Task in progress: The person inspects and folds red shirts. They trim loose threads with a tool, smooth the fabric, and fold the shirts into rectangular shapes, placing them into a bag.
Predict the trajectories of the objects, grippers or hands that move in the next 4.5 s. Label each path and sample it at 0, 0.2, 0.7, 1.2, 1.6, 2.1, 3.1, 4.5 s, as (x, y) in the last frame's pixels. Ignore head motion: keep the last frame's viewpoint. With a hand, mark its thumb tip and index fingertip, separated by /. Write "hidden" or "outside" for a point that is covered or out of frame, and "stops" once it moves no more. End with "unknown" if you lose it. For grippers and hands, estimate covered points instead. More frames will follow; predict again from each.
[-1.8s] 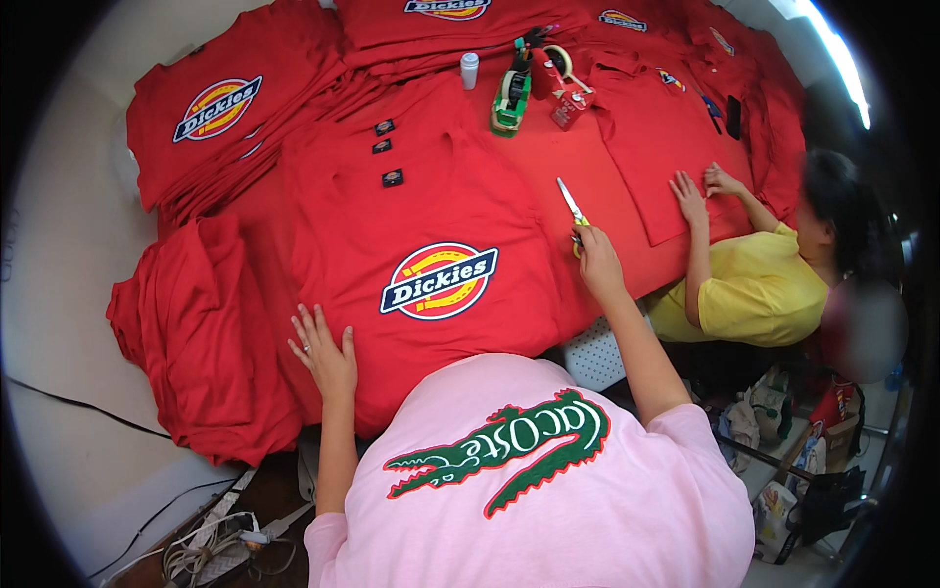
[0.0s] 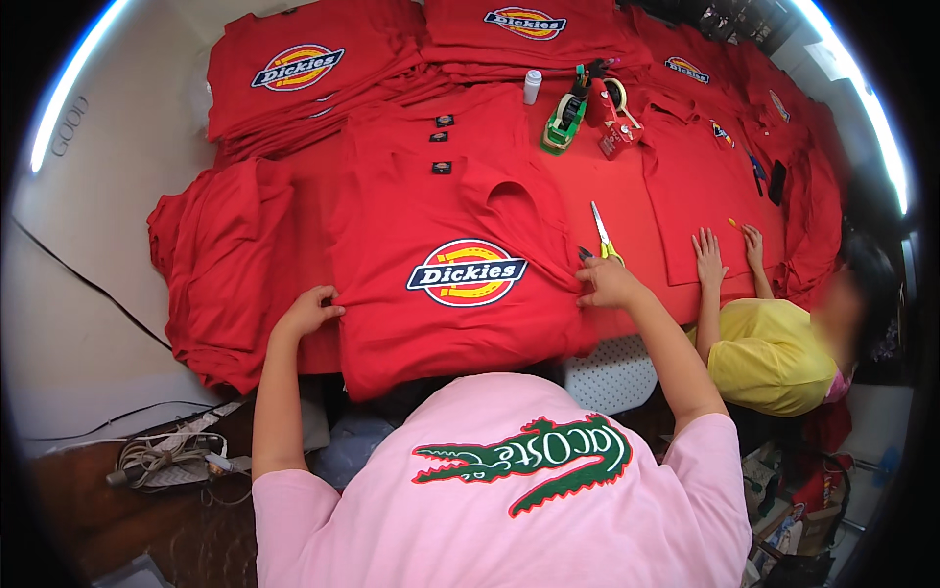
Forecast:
red Dickies sleeveless shirt: (463, 287) (459, 290) (480, 381) (464, 452) (299, 545) (388, 560) (382, 528) hidden
red Dickies sleeveless shirt: (439, 148) (439, 148) (439, 148) (439, 148) (439, 148) (439, 148) (439, 148) (468, 253)
small blue thread snips: (586, 254) (586, 254) (586, 254) (586, 254) (586, 254) (586, 254) (586, 254) (688, 277)
left hand: (340, 311)/(334, 300) (286, 300)/(278, 286) (304, 416)/(285, 395) (296, 540)/(272, 521) outside outside (394, 462)/(383, 450) (436, 149)/(436, 133)
right hand: (585, 302)/(586, 282) (628, 266)/(628, 246) (683, 340)/(694, 315) (768, 238)/(728, 150) (241, 419)/(225, 409) (380, 482)/(378, 487) (615, 459)/(615, 457) (686, 287)/(688, 280)

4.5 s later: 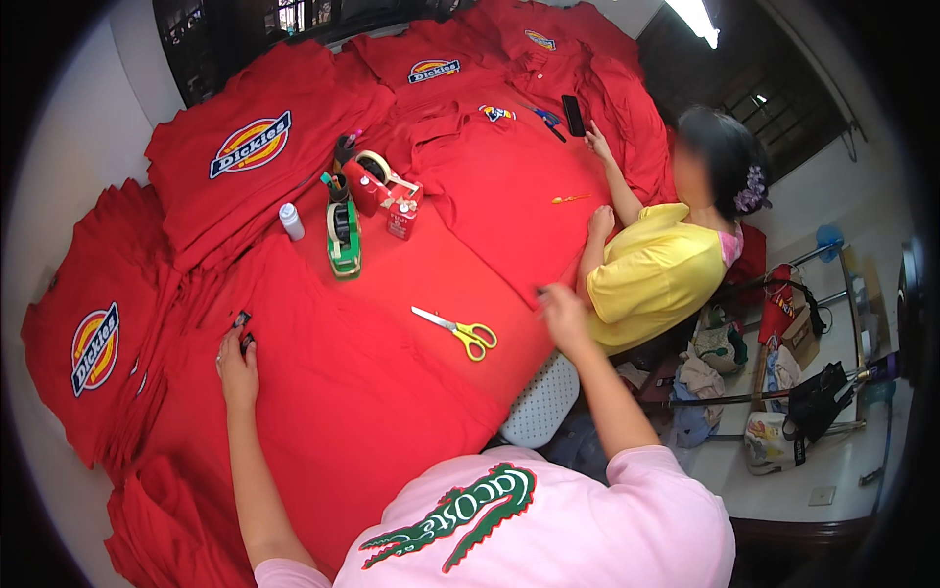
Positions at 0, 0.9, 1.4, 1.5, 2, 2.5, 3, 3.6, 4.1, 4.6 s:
red Dickies sleeveless shirt: (345, 419) (357, 437) (362, 439) (356, 431) (339, 415) (365, 408) (356, 445) (366, 432) (357, 440) (383, 423)
small blue thread snips: (542, 294) (458, 351) (385, 371) (379, 373) (439, 347) (454, 336) (404, 424) (364, 266) (282, 358) (311, 233)
left hand: (249, 344)/(239, 328) (368, 452)/(360, 435) (375, 422)/(354, 408) (379, 417)/(364, 403) (202, 402)/(179, 363) (260, 323)/(261, 304) (226, 436)/(219, 429) (269, 479)/(264, 479) (277, 494)/(265, 491) (371, 488)/(366, 480)
right hand: (545, 300)/(542, 291) (468, 351)/(454, 338) (370, 388)/(373, 380) (359, 390)/(364, 384) (422, 371)/(425, 368) (438, 343)/(437, 319) (403, 433)/(388, 428) (355, 271)/(361, 266) (284, 366)/(286, 352) (289, 250)/(300, 248)

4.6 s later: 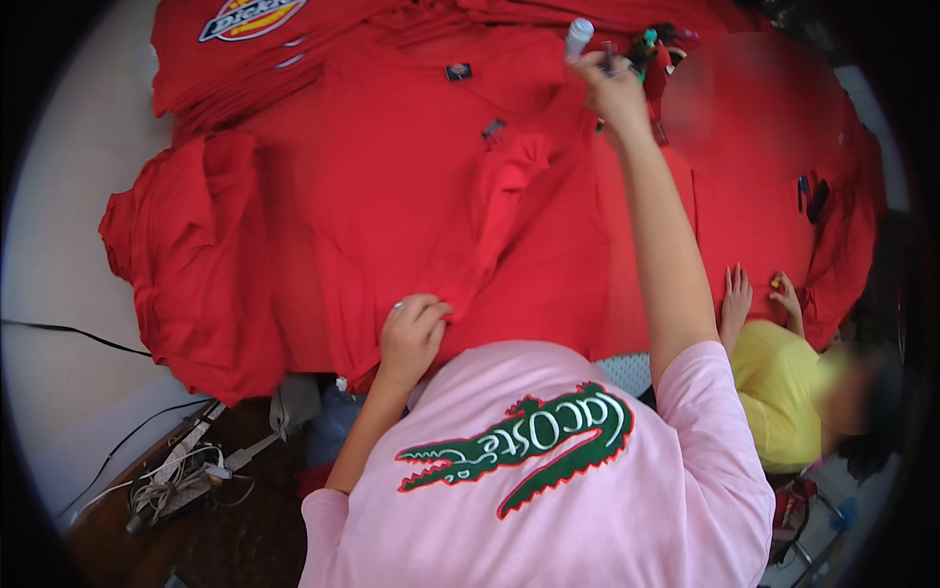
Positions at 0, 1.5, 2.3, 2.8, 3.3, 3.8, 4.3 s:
red Dickies sleeveless shirt: (499, 272) (463, 273) (471, 164) (471, 164) (468, 143) (477, 136) (467, 135)
small blue thread snips: (608, 62) (644, 256) (626, 271) (615, 280) (651, 220) (655, 210) (654, 225)
left hand: (441, 321)/(444, 310) (274, 282)/(279, 280) (346, 219)/(343, 199) (320, 278)/(315, 252) (305, 214)/(301, 205) (415, 173)/(412, 162) (455, 254)/(459, 252)
right hand: (569, 55)/(580, 64) (621, 255)/(629, 263) (635, 219)/(643, 193) (608, 279)/(605, 261) (637, 208)/(638, 200) (651, 212)/(661, 195) (529, 182)/(535, 172)

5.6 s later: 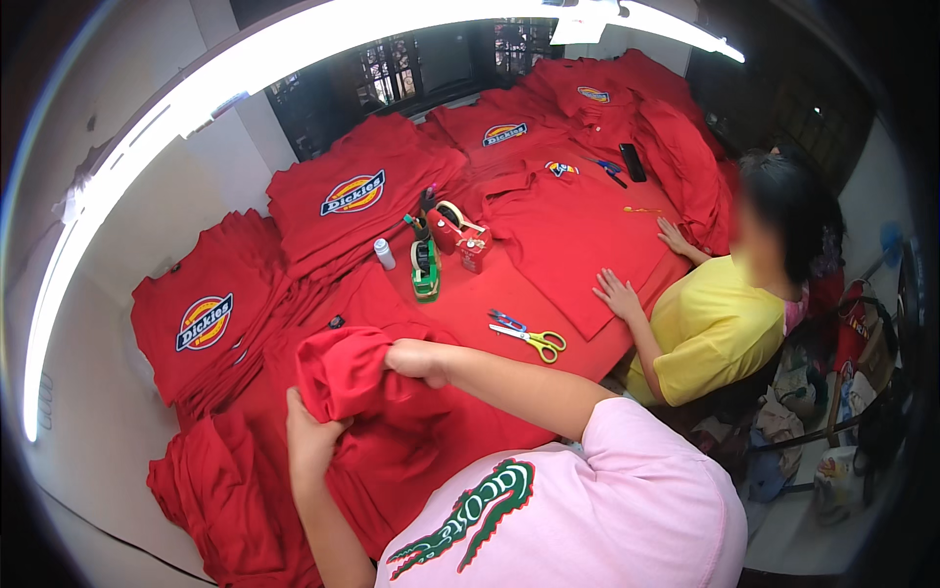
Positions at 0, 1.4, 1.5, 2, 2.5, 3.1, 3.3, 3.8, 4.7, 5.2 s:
red Dickies sleeveless shirt: (374, 397) (305, 360) (307, 381) (420, 459) (320, 331) (418, 412) (416, 420) stops
left hand: (349, 413)/(312, 377) (147, 540)/(123, 491) (186, 549)/(180, 512) (100, 529)/(84, 488) (63, 487)/(53, 469) (406, 568)/(402, 562) (425, 581)/(422, 574) (378, 463)/(350, 444) (314, 430)/(296, 423) (327, 439)/(302, 429)
right hand: (367, 369)/(364, 377) (536, 192)/(511, 142) (486, 284)/(452, 268) unknown

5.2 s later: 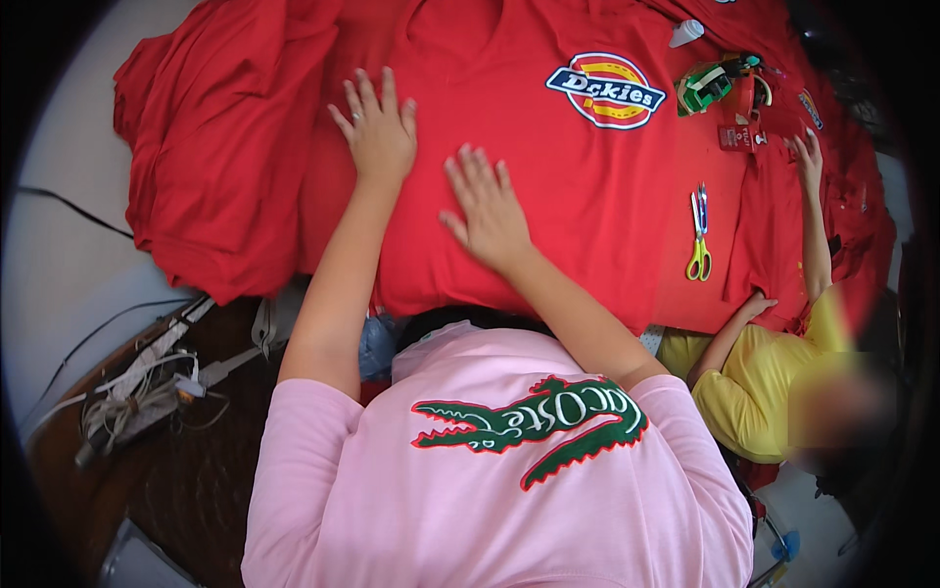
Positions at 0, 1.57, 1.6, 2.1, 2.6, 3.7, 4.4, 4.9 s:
red Dickies sleeveless shirt: (529, 176) (299, 279) (303, 253) (514, 186) (514, 186) (514, 186) (514, 186) (530, 175)
left hand: (415, 103)/(393, 71) (324, 82)/(311, 41) (336, 38)/outside (467, 97)/(456, 54) (411, 159)/(403, 124) (454, 129)/(447, 122) (457, 129)/(448, 126) (416, 98)/(410, 84)
right hand: (446, 214)/(460, 159) (530, 487)/(466, 458) (546, 469)/(495, 424) (629, 309)/(657, 277) (438, 224)/(432, 176) (469, 127)/(474, 120) (524, 120)/(526, 107) (663, 182)/(673, 187)

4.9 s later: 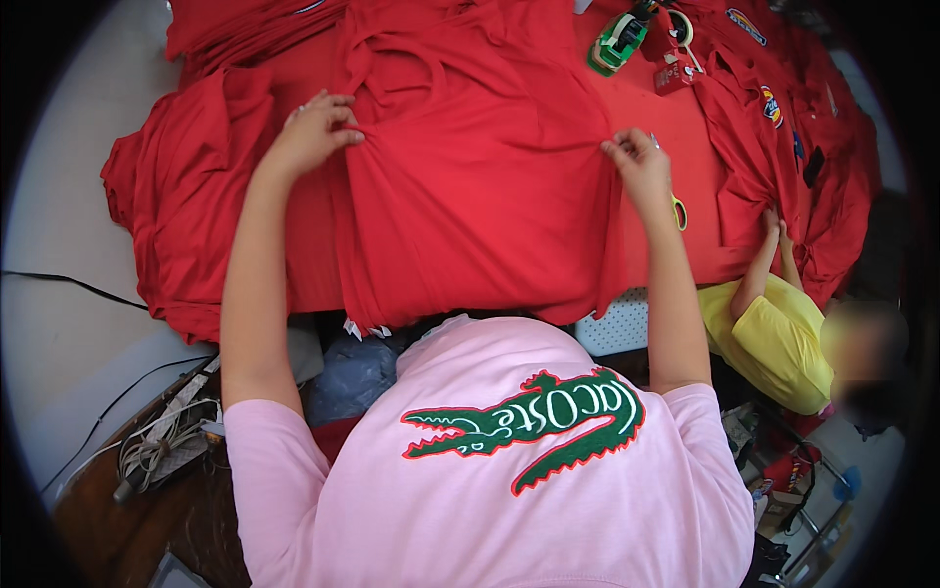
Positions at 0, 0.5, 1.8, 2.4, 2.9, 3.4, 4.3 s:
red Dickies sleeveless shirt: (477, 176) (480, 144) (500, 157) hidden hidden hidden (502, 178)
left hand: (356, 138)/(349, 127) (438, 147)/(431, 106) (461, 185)/(443, 166) unknown
right hand: (604, 143)/(617, 145) (520, 148)/(531, 105) (458, 102)/(443, 95) unknown

